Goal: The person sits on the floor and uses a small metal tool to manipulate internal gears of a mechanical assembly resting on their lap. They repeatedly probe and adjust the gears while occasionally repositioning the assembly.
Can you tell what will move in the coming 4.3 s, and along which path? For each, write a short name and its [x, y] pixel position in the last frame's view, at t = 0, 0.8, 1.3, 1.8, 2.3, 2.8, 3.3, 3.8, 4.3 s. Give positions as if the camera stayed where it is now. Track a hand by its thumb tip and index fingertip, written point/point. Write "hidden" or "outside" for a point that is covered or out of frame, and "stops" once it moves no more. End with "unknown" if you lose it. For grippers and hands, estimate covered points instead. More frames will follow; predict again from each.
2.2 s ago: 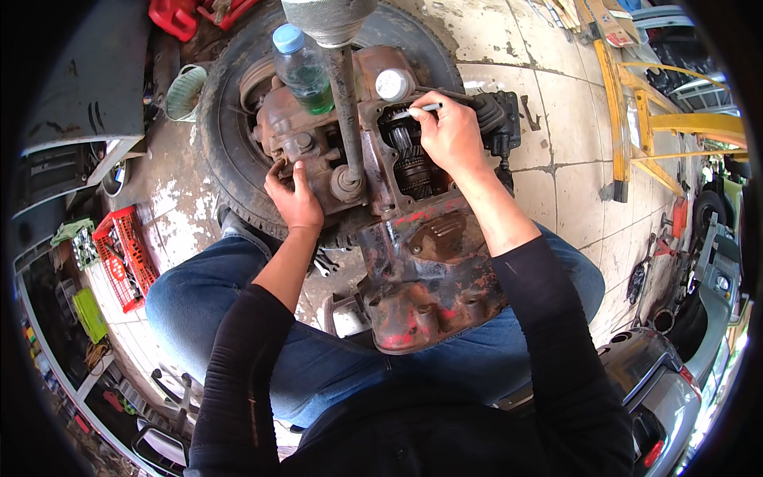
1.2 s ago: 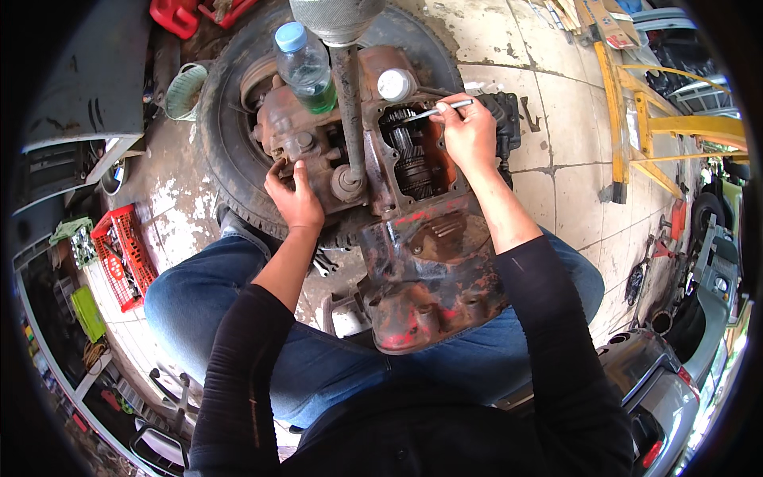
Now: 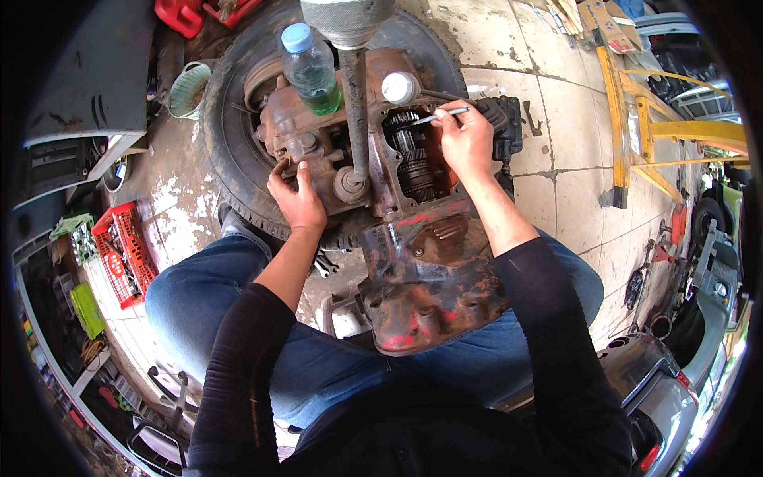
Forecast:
thin silver metal tool: [439, 116] [422, 115] [437, 113] [437, 119] [461, 135] [445, 127] [445, 128] [445, 130] [440, 133]
right hand: [439, 111]/[438, 112] [420, 112]/[420, 112] [436, 106]/[436, 107] [433, 118]/[434, 115] [462, 128]/[460, 127] [447, 126]/[444, 128] [444, 132]/[440, 130] stops

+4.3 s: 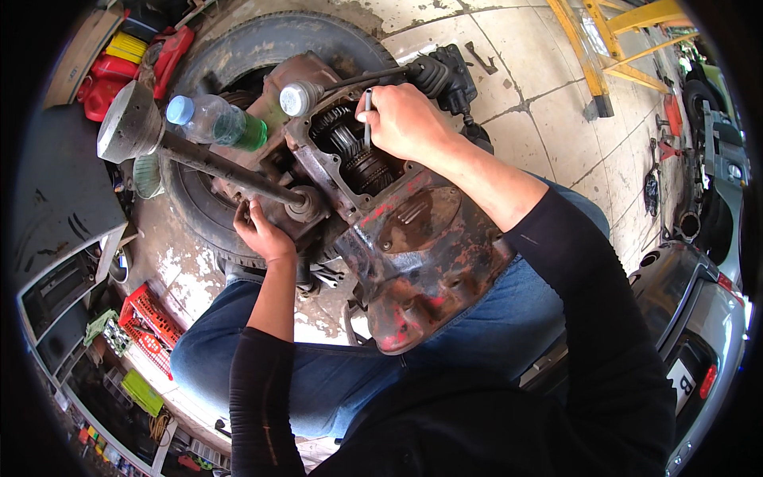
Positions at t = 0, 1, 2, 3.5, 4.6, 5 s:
thin silver metal tool: [367, 118] [371, 118] [369, 128] [359, 135] [338, 129] [366, 122]
right hand: [364, 117]/[365, 120] [369, 116]/[370, 117] [367, 135]/[366, 132] [349, 130]/[350, 129] [329, 132]/[334, 128] [357, 118]/[365, 119]

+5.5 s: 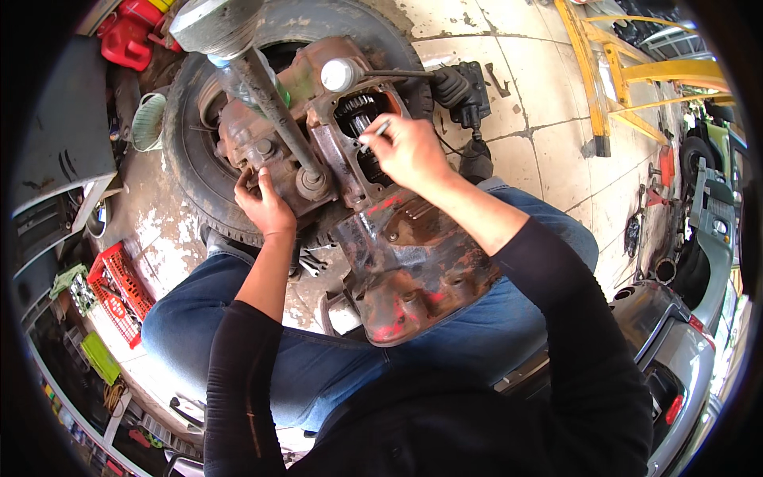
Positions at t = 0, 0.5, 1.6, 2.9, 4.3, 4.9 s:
thin silver metal tool: [374, 136] [407, 118] [408, 132] [395, 139] [409, 132] [407, 133]
right hand: [366, 137]/[371, 138] [403, 110]/[409, 112] [405, 128]/[407, 128] [393, 135]/[398, 134] [414, 125]/[410, 125] [410, 125]/[407, 126]

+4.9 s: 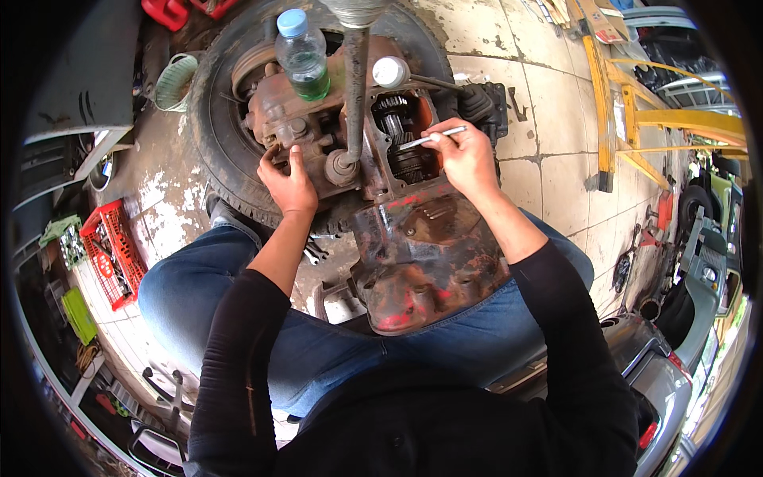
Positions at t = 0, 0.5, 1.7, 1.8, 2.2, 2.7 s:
thin silver metal tool: [432, 138] [442, 131] [450, 124] [444, 127] [435, 130] [440, 132]
right hand: [435, 132]/[432, 132] [447, 125]/[442, 126] [451, 119]/[447, 119] [446, 123]/[442, 122] [435, 129]/[432, 127] [443, 130]/[440, 129]

